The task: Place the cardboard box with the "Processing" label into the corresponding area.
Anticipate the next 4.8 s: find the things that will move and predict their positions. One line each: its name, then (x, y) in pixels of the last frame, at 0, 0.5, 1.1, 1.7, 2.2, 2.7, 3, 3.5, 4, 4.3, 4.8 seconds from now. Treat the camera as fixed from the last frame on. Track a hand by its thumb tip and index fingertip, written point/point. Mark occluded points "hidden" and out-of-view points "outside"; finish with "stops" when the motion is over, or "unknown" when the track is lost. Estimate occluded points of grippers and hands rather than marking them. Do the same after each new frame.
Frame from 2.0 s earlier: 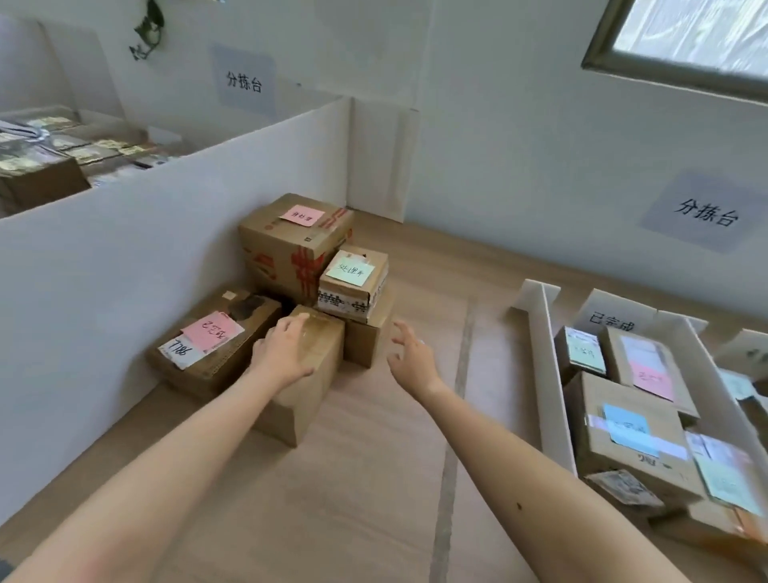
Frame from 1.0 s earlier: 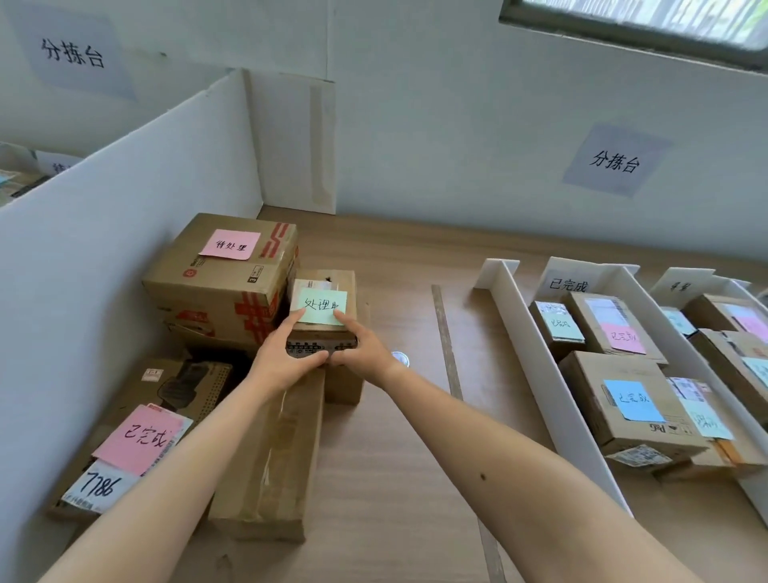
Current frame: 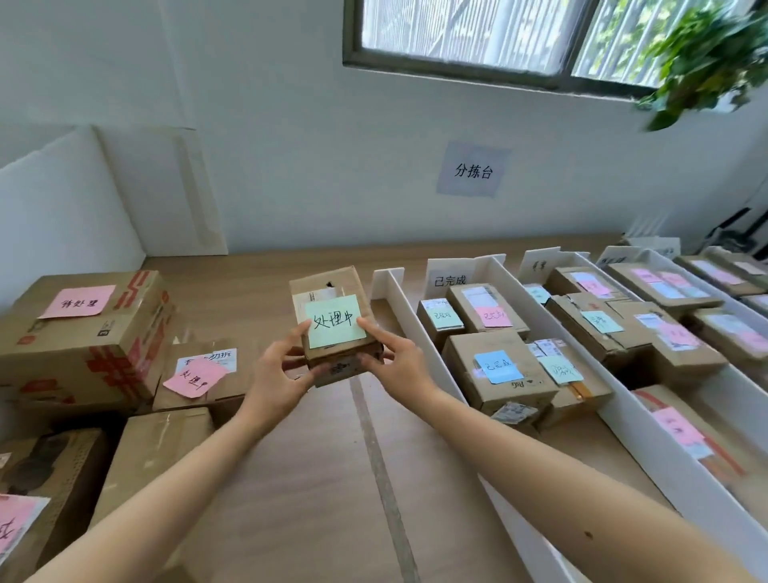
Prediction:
small cardboard box with green Processing note: (335, 325) (673, 370) outside outside outside outside outside outside outside outside outside
left hand: (329, 367)/(312, 317) (634, 435)/(630, 361) outside outside outside outside outside outside outside outside outside
right hand: (360, 358)/(357, 319) (686, 433)/(712, 379) outside outside outside outside outside outside outside outside outside

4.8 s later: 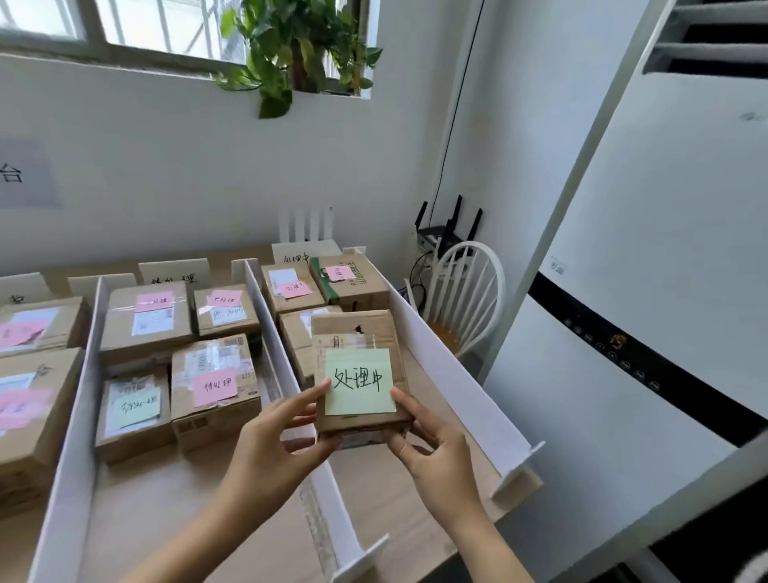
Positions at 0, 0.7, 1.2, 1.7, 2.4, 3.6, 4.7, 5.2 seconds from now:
small cardboard box with green Processing note: (359, 379) (430, 331) (424, 331) (405, 351) (389, 343) (391, 322) hidden hidden
left hand: (335, 445)/(333, 381) (415, 372)/(412, 333) (416, 364)/(409, 345) (396, 383)/(390, 368) (389, 385)/(376, 355) (288, 395)/(263, 386) unknown
right hand: (384, 436)/(387, 389) (451, 372)/(449, 338) (441, 355)/(433, 332) (420, 371)/(410, 354) (402, 367)/(396, 357) (354, 310)/(351, 307) outside unknown

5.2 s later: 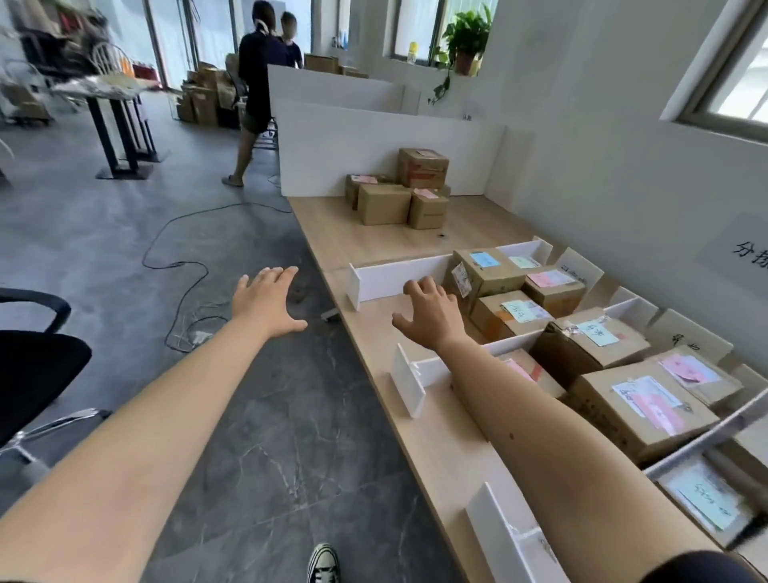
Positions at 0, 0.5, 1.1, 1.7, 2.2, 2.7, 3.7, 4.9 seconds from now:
left hand: (309, 320)/(292, 262) (286, 246)/(269, 199) (275, 228)/(257, 191) (262, 200)/(245, 169) (236, 176)/(223, 148) (239, 171)/(228, 146) (291, 158)/(288, 139) (356, 188)/(367, 177)
right hand: (391, 313)/(405, 291) (362, 225)/(368, 216) (341, 219)/(344, 208) (321, 198)/(323, 183) (298, 176)/(302, 161) (294, 180)/(299, 166) (336, 168)/(343, 160) (375, 189)/(389, 188)

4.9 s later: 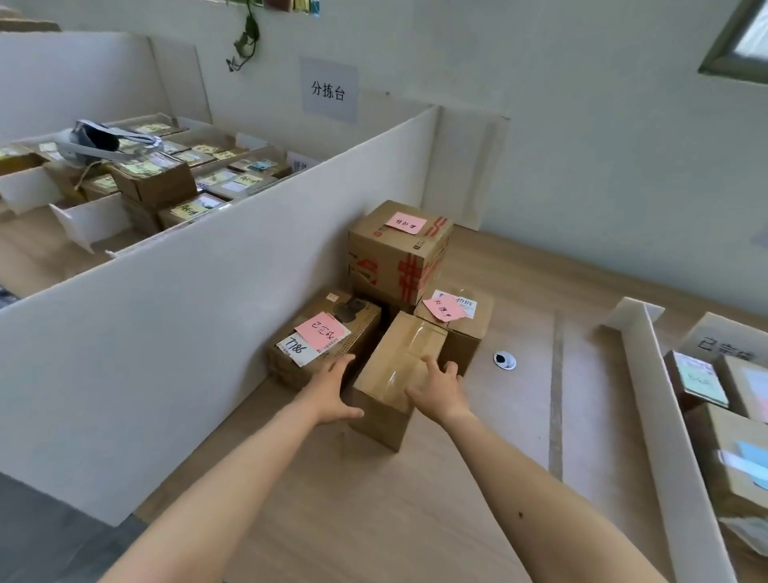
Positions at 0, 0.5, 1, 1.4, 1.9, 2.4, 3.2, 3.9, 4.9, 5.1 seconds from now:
long taped cardboard box with pink Processing note: (396, 375) (399, 373) (423, 381) (470, 382) (629, 435) outside outside outside hidden hidden
left hand: (365, 413)/(350, 352) (378, 412)/(364, 355) (405, 428)/(398, 359) (454, 431)/(464, 370) (595, 514)/(583, 406) outside outside outside unknown
right hand: (408, 386)/(421, 357) (397, 389)/(421, 364) (398, 371)/(449, 369) (455, 386)/(515, 391) (674, 491)/(705, 473) outside outside outside unknown

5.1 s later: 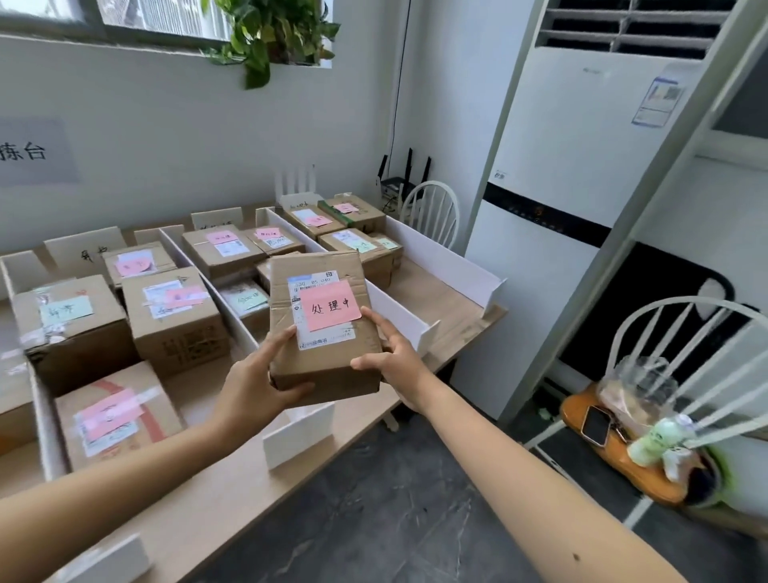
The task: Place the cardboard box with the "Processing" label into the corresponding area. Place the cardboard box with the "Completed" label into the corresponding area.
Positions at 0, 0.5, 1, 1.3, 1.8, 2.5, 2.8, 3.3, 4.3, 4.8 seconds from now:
long taped cardboard box with pink Processing note: (324, 325) (380, 300) (396, 240) (410, 224) (423, 232) (426, 266) (417, 275) stops
left hand: (308, 388)/(294, 323) (364, 358)/(350, 302) (384, 290)/(370, 250) (398, 272)/(386, 235) (420, 265)/(408, 241) (429, 293)/(412, 277) (419, 305)/(398, 288) (413, 305)/(395, 285) (412, 309)/(393, 292) (410, 304)/(392, 281)
right hand: (345, 365)/(353, 310) (400, 334)/(400, 290) (411, 270)/(409, 237) (424, 253)/(422, 223) (440, 250)/(430, 233) (444, 283)/(425, 267) (437, 292)/(415, 275) (436, 294)/(412, 278) (429, 293)/(407, 278) (418, 297)/(405, 282)

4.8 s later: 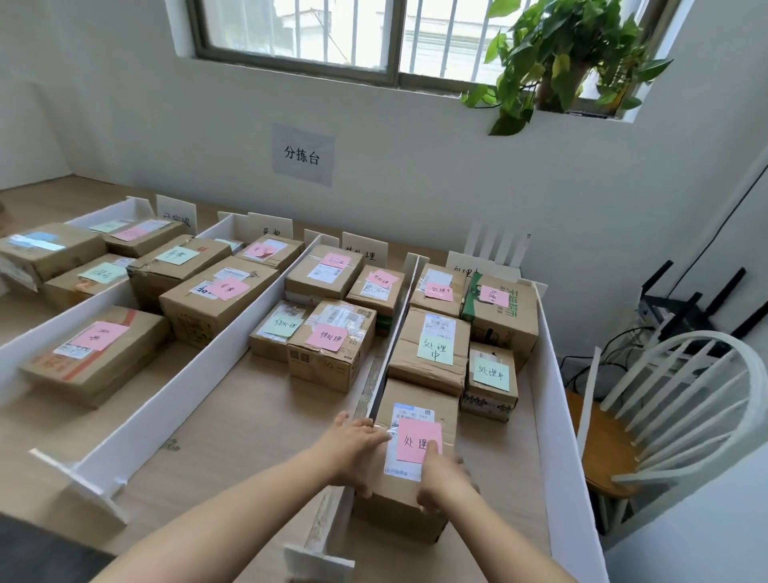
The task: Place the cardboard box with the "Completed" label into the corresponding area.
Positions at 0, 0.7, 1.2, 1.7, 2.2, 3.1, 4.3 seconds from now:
long taped cardboard box with pink Processing note: (412, 454) (390, 480) hidden hidden hidden hidden hidden
left hand: (371, 487)/(391, 429) (128, 428)/(117, 354) outside outside outside outside outside
right hand: (419, 490)/(438, 449) (281, 388)/(291, 345) (65, 357)/(77, 301) outside outside outside outside

